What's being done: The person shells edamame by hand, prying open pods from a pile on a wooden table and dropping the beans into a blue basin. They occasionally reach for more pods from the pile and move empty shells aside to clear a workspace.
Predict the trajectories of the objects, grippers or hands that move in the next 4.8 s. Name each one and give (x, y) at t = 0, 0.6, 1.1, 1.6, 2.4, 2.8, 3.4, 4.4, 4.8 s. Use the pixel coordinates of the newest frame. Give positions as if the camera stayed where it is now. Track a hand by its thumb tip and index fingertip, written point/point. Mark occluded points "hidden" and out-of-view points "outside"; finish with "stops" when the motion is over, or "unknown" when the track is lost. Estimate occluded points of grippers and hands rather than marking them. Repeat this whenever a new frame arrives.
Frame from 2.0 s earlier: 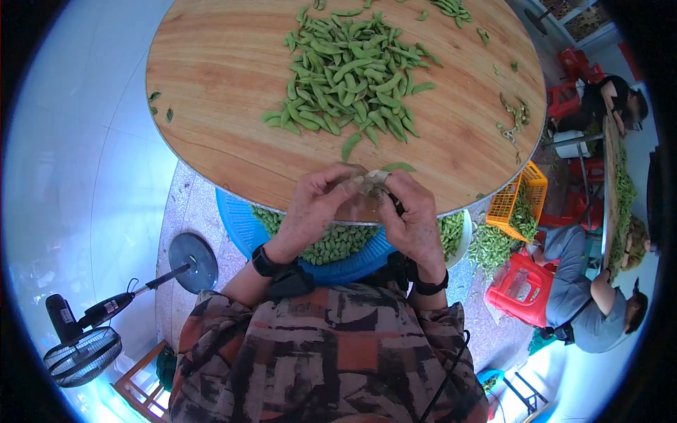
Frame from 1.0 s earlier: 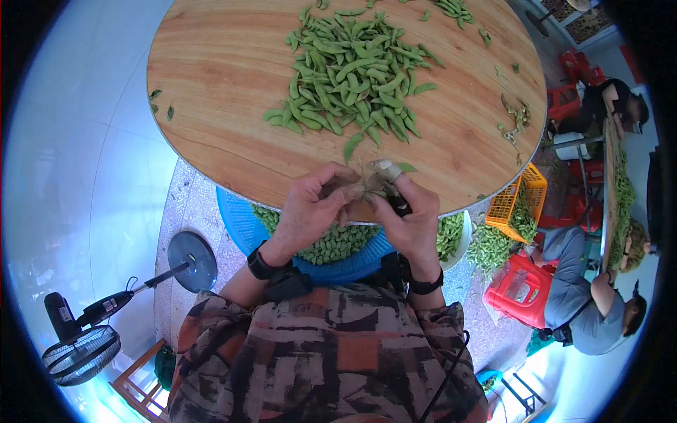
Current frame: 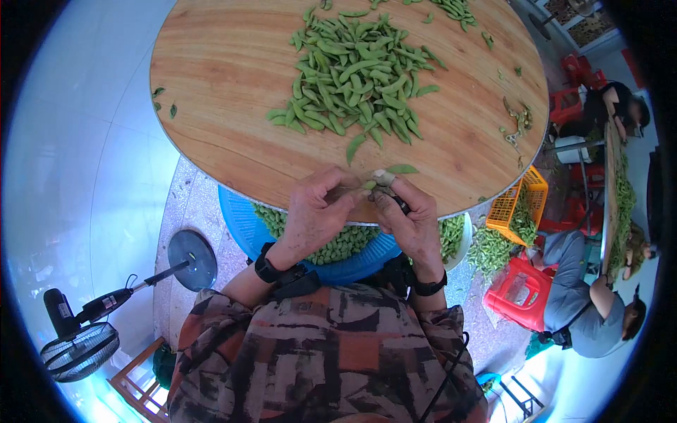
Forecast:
green edamame pod: (368, 187) (372, 194) (386, 215) hidden hidden hidden hidden hidden hidden
green edamame pod: (401, 169) (401, 169) (401, 169) (401, 169) (414, 169) (399, 171) (383, 188) hidden hidden
green edamame pod: (353, 147) (353, 147) (353, 147) (353, 147) (353, 147) (353, 147) (353, 147) (355, 135) (370, 150)
left hand: (359, 194)/(360, 185) (366, 195)/(368, 192) (341, 206)/(350, 183) (392, 197)/(395, 185) (395, 174)/(401, 163) (381, 182)/(378, 176) (375, 194)/(374, 180) (354, 152)/(358, 130) (355, 155)/(358, 146)
right hand: (378, 199)/(372, 178) (383, 204)/(376, 187) (406, 218)/(398, 201) (474, 239)/(468, 226) (441, 199)/(436, 181) (398, 189)/(385, 185) (385, 203)/(378, 203) (471, 227)/(467, 210) (405, 179)/(398, 163)

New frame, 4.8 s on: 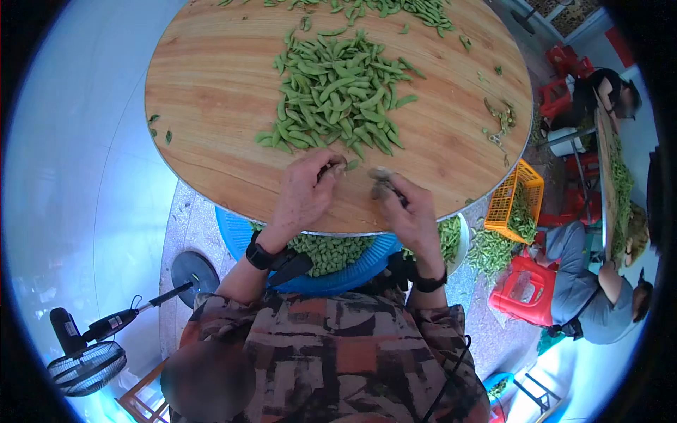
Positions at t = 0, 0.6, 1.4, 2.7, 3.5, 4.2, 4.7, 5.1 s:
green edamame pod: (352, 164) (371, 186) (388, 181) (392, 166) (380, 184) (367, 179) (371, 176) (372, 187)
left hand: (337, 170)/(339, 161) (358, 183)/(370, 182) (379, 182)/(381, 186) (370, 176)/(376, 163) (364, 192)/(366, 175) (353, 187)/(367, 174) (355, 195)/(352, 196) (352, 198)/(352, 208)
right hand: (387, 189)/(379, 173) (389, 187)/(376, 177) (395, 186)/(387, 178) (397, 180)/(387, 166) (386, 201)/(382, 198) (377, 188)/(376, 175) (375, 197)/(364, 202) (375, 201)/(363, 196)

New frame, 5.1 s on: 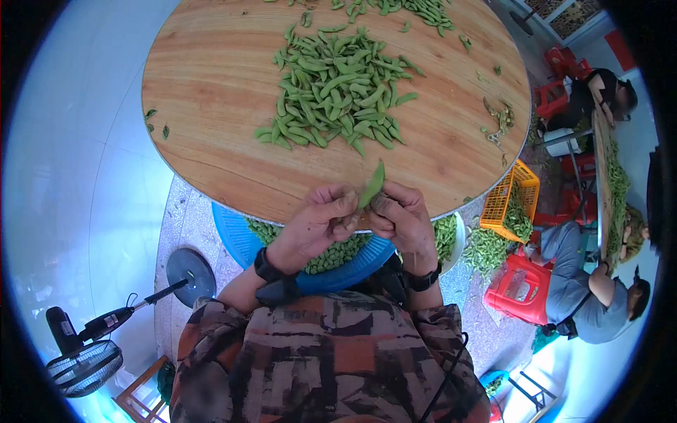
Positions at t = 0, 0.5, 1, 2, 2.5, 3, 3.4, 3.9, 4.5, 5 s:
green edamame pod: (372, 184) (369, 175) (361, 181) (365, 180) (367, 189) (360, 188) (415, 206) hidden hidden hidden
green edamame pod: hidden hidden hidden hidden hidden hidden hidden hidden (353, 163) (361, 183)
left hand: (353, 195)/(352, 205) (358, 193)/(356, 201) (365, 199)/(364, 191) (348, 199)/(348, 187) (343, 211)/(345, 188) (339, 205)/(340, 187) (337, 241)/(351, 229) (279, 127)/(273, 117) (338, 180)/(338, 166) (347, 192)/(350, 180)
right hand: (376, 198)/(364, 193) (372, 204)/(363, 198) (376, 207)/(375, 206) (361, 191)/(362, 170) (359, 199)/(359, 169) (357, 196)/(352, 168) (405, 219)/(412, 187) (442, 217)/(441, 200) (381, 186)/(372, 171) (373, 197)/(365, 177)

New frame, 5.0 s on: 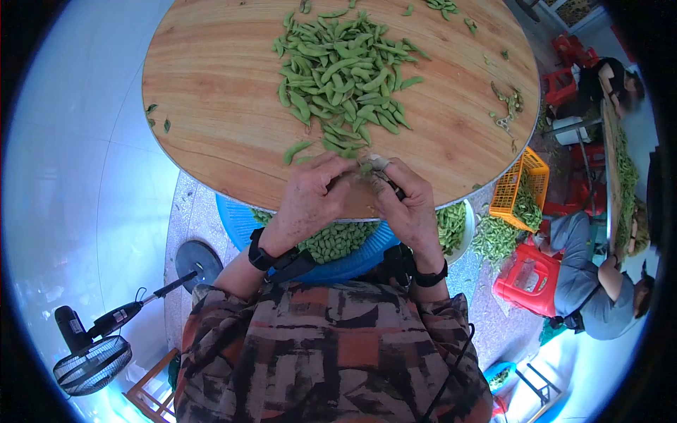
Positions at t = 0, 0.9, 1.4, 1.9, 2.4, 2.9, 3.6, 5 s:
green edamame pod: (365, 169) (362, 184) (371, 170) (374, 181) (366, 179) (347, 183) hidden hidden
green edamame pod: (308, 160) (308, 160) (308, 160) (308, 160) (308, 160) (308, 160) (322, 159) (358, 178)
left hand: (351, 179)/(354, 166) (354, 191)/(357, 170) (361, 191)/(366, 190) (359, 197)/(356, 196) (359, 196)/(358, 181) (342, 192)/(358, 178) (334, 167)/(333, 154) (357, 184)/(361, 181)
right hand: (378, 185)/(369, 163) (372, 192)/(367, 173) (391, 175)/(382, 173) (381, 192)/(366, 183) (376, 205)/(373, 201) (368, 200)/(361, 181) (411, 191)/(404, 175) (383, 196)/(377, 180)

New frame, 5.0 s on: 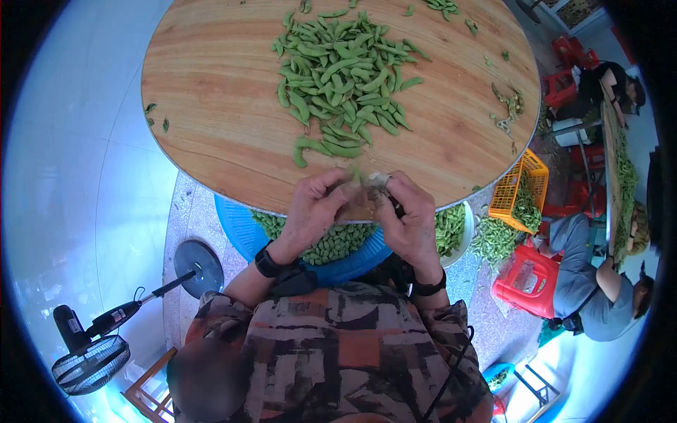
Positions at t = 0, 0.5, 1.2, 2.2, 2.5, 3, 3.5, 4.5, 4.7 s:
green edamame pod: (358, 180) (362, 184) (369, 196) (361, 189) (354, 185) hidden hidden hidden hidden
green edamame pod: (356, 176) (356, 176) (356, 176) (356, 176) (356, 176) (356, 176) (386, 186) (367, 189) (355, 195)
left hand: (356, 185)/(360, 183) (356, 190)/(362, 197) (356, 201)/(369, 196) (357, 206)/(361, 195) (343, 198)/(349, 187) (341, 228)/(354, 212) (362, 194)/(368, 183) (356, 187)/(361, 182) (345, 194)/(356, 197)
right hand: (382, 197)/(376, 182) (366, 185)/(360, 170) (383, 180)/(384, 162) (369, 206)/(360, 196) (360, 206)/(357, 195) (453, 245)/(445, 230) (398, 197)/(389, 179) (379, 198)/(372, 192) (374, 209)/(363, 196)

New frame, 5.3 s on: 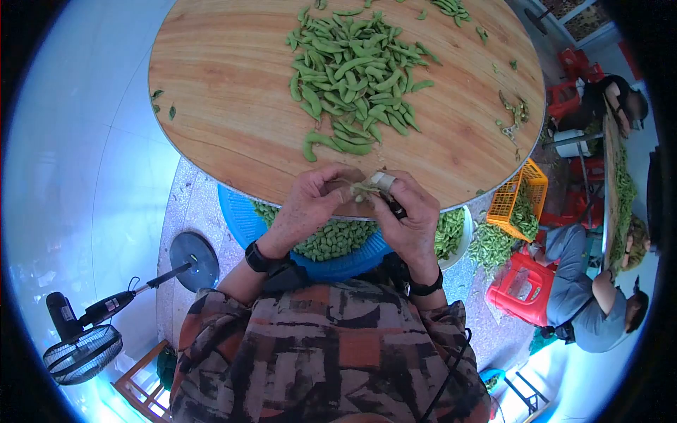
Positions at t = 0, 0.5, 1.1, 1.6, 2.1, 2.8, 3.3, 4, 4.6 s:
green edamame pod: (308, 149) (308, 149) (308, 149) (308, 149) (308, 149) (297, 146) (370, 173) (368, 187) hidden
green edamame pod: (363, 190) (370, 190) (366, 182) (417, 202) hidden hidden hidden hidden hidden
left hand: (351, 185)/(361, 173) (355, 204)/(353, 193) (358, 196)/(363, 196) (353, 218)/(368, 202) (359, 219)/(364, 206) (304, 146)/(298, 137) (354, 183)/(354, 177) (362, 199)/(363, 184) (323, 198)/(345, 184)
right hand: (375, 195)/(376, 180) (375, 192)/(371, 174) (369, 197)/(373, 179) (421, 207)/(417, 192) (453, 211)/(452, 198) (389, 194)/(381, 181) (381, 187)/(369, 172) (377, 203)/(372, 184) (455, 229)/(447, 218)

